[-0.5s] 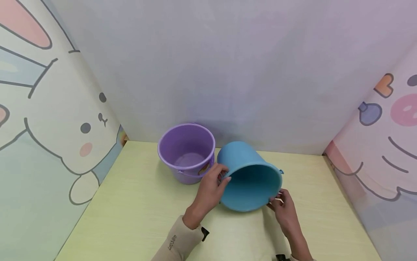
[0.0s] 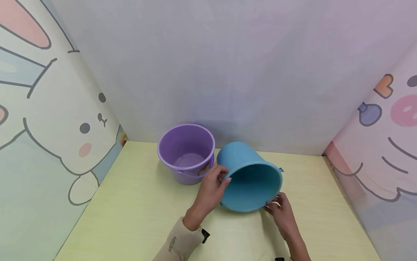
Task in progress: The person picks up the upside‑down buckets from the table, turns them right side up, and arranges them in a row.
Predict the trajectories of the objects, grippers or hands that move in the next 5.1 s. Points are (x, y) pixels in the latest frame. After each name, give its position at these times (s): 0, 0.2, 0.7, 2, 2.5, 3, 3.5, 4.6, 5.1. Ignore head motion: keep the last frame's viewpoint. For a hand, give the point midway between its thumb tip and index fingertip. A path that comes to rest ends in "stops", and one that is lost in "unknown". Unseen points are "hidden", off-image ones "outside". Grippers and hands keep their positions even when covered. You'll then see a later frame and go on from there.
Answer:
blue plastic bucket: (250, 178) (250, 178) (251, 179) (249, 173) (249, 170) (246, 168) (245, 167) (245, 164) (245, 163)
left hand: (231, 179) (230, 179) (225, 174) (221, 170) (220, 166) (218, 165) (217, 164) stops
right hand: (272, 200) (276, 197) (284, 190) (284, 177) (283, 170) (280, 165) (278, 163) (278, 157) (278, 156)

